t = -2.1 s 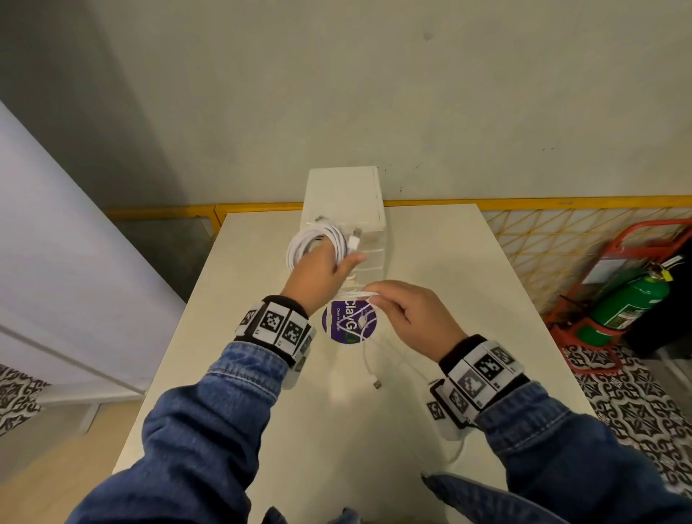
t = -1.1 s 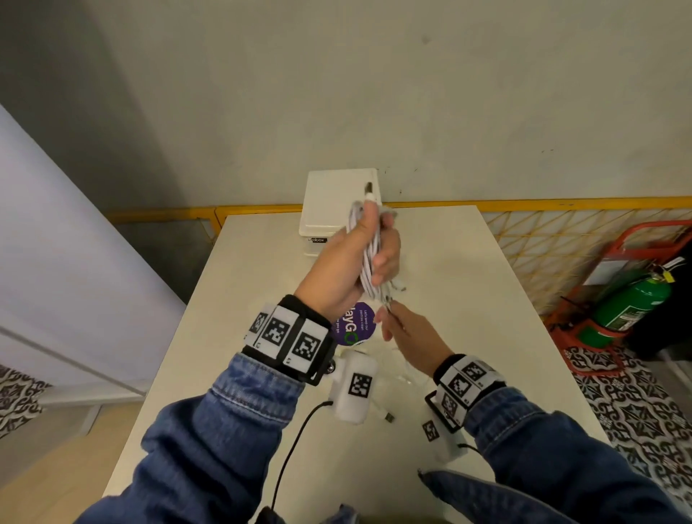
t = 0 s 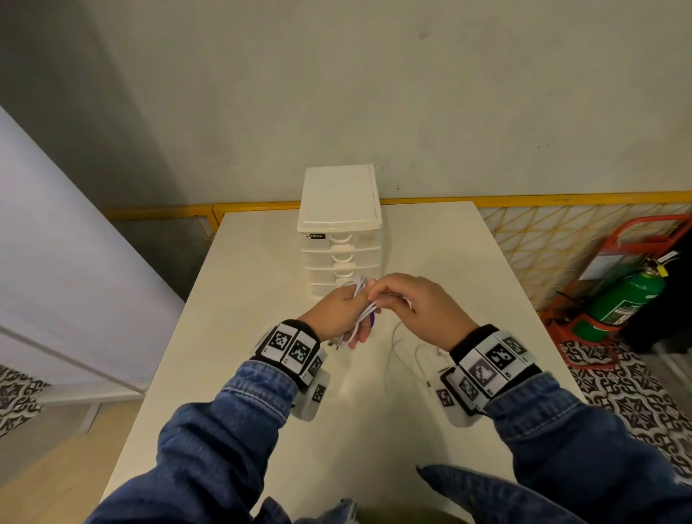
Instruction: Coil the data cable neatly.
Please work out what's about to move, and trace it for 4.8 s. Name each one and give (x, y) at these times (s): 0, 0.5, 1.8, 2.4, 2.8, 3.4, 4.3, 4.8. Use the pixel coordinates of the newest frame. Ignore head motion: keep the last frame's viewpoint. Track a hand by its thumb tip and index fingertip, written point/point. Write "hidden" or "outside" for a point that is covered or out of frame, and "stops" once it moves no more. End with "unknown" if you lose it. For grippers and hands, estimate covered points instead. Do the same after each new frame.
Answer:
white USB data cable: (360, 307) (378, 296) (314, 239) (351, 237) (317, 238) (311, 264) (270, 268) (320, 268)
left hand: (376, 281)/(371, 324) (405, 315)/(393, 323) (330, 212)/(339, 238) (372, 224)/(376, 251) (333, 213)/(341, 241) (330, 250)/(324, 277) (280, 251)/(289, 271) (339, 253)/(336, 279)
right hand: (379, 299)/(370, 298) (402, 271)/(394, 277) (409, 326)/(412, 340) (366, 359)/(362, 342) (407, 333)/(402, 331) (414, 319)/(408, 313) (424, 311)/(420, 314) (398, 318)/(421, 268)

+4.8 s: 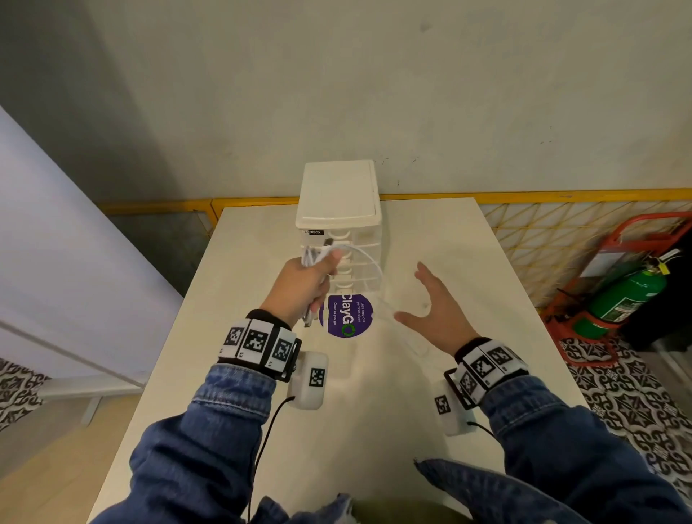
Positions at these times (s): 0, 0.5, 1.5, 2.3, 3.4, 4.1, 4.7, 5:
white USB data cable: (318, 265) (369, 280) (302, 229) (250, 231) (370, 291) (298, 230) (248, 251) (315, 260)
left hand: (337, 250)/(334, 276) (398, 295)/(360, 315) (262, 176)/(298, 196) (253, 198)/(269, 221) (393, 300)/(388, 312) (292, 187)/(299, 212) (266, 222)/(276, 241) (355, 250)/(339, 289)
right hand: (396, 315)/(420, 265) (405, 256)/(390, 253) (373, 312)/(371, 321) (355, 333)/(354, 340) (402, 266)/(392, 258) (387, 321)/(373, 308) (342, 343)/(328, 331) (345, 306)/(337, 309)

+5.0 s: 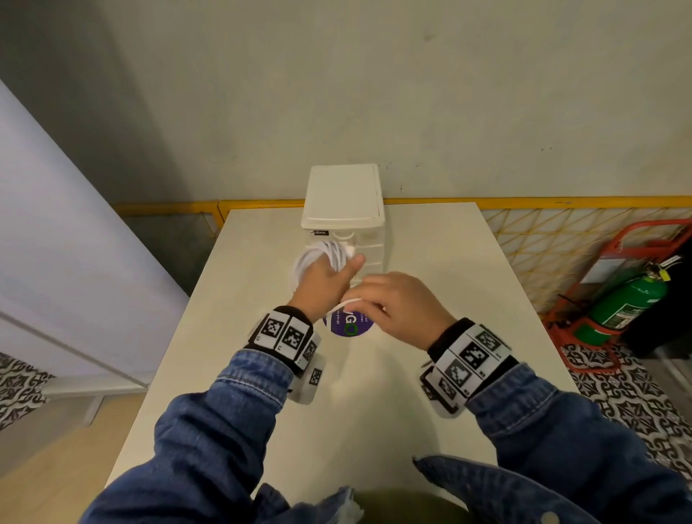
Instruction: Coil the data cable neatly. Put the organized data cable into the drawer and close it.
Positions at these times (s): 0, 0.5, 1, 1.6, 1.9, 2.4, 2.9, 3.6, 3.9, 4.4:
white USB data cable: (321, 257) (372, 317) (379, 320) (395, 298) (382, 293) (380, 295) (371, 302) (343, 288) (311, 239) (317, 219)
translucent plastic drawer: (348, 267) (348, 267) (348, 267) (348, 267) (348, 267) (348, 267) (348, 267) (348, 267) (348, 267) (329, 243)
left hand: (360, 248)/(343, 286) (407, 294)/(393, 326) (395, 329)/(389, 329) (405, 287)/(399, 262) (391, 273)/(385, 257) (394, 288)/(386, 262) (381, 287)/(379, 268) (344, 257)/(346, 254) (307, 208)/(311, 208) (318, 189)/(316, 200)
right hand: (349, 301)/(341, 305) (375, 292)/(362, 275) (370, 294)/(379, 292) (410, 260)/(407, 271) (405, 261)/(394, 264) (401, 265)/(391, 264) (381, 276)/(372, 264) (359, 257)/(351, 243) (372, 249)/(363, 249) (349, 273)/(345, 279)

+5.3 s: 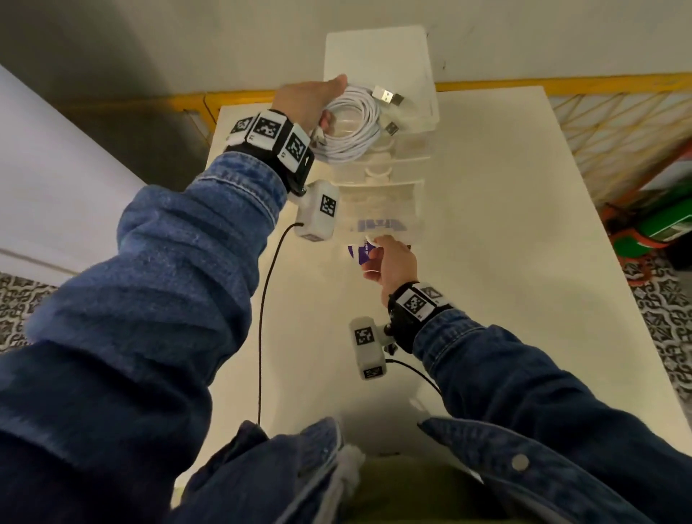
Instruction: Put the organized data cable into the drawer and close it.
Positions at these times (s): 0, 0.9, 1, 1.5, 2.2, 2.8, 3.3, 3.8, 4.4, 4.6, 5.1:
white USB data cable: (346, 124) (334, 135) (331, 136) (382, 218) (400, 208) (395, 204) (394, 204) (391, 207) (384, 211) (381, 206) (382, 179)
translucent plastic drawer: (376, 214) (382, 237) stops
left hand: (343, 77)/(335, 108) (339, 70)/(342, 104) (335, 74)/(345, 101) (383, 182)/(382, 190) (404, 197)/(386, 198) (375, 195)/(368, 204) (394, 222)/(371, 196) (396, 222)/(372, 195) (363, 190)/(365, 188) (340, 139)/(343, 146) (356, 96)/(328, 100)
right hand: (372, 240)/(372, 246) (422, 270)/(407, 285) (446, 262)/(433, 280) (420, 229)/(408, 241) (424, 227)/(415, 232) (423, 216)/(429, 202) (416, 220)/(417, 206) (402, 214)/(405, 194) (403, 206)/(405, 188) (405, 212)/(401, 198) (394, 270)/(422, 203)

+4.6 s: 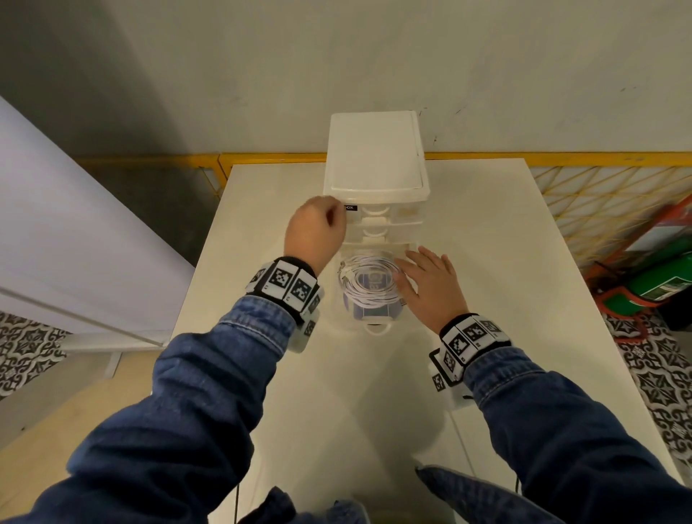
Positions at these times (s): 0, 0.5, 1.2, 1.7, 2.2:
white USB data cable: (371, 279) (372, 258) (372, 258) hidden hidden
translucent plastic drawer: (375, 296) (376, 292) (372, 258) (374, 249) (373, 249)
left hand: (338, 207)/(341, 212) (354, 170)/(330, 170) (352, 173)/(334, 168) (356, 171)/(329, 170) (355, 171)/(329, 170)
right hand: (397, 273)/(394, 258) (387, 327)/(414, 264) (380, 280)/(415, 229) (381, 252)/(408, 230) (375, 254)/(416, 223)

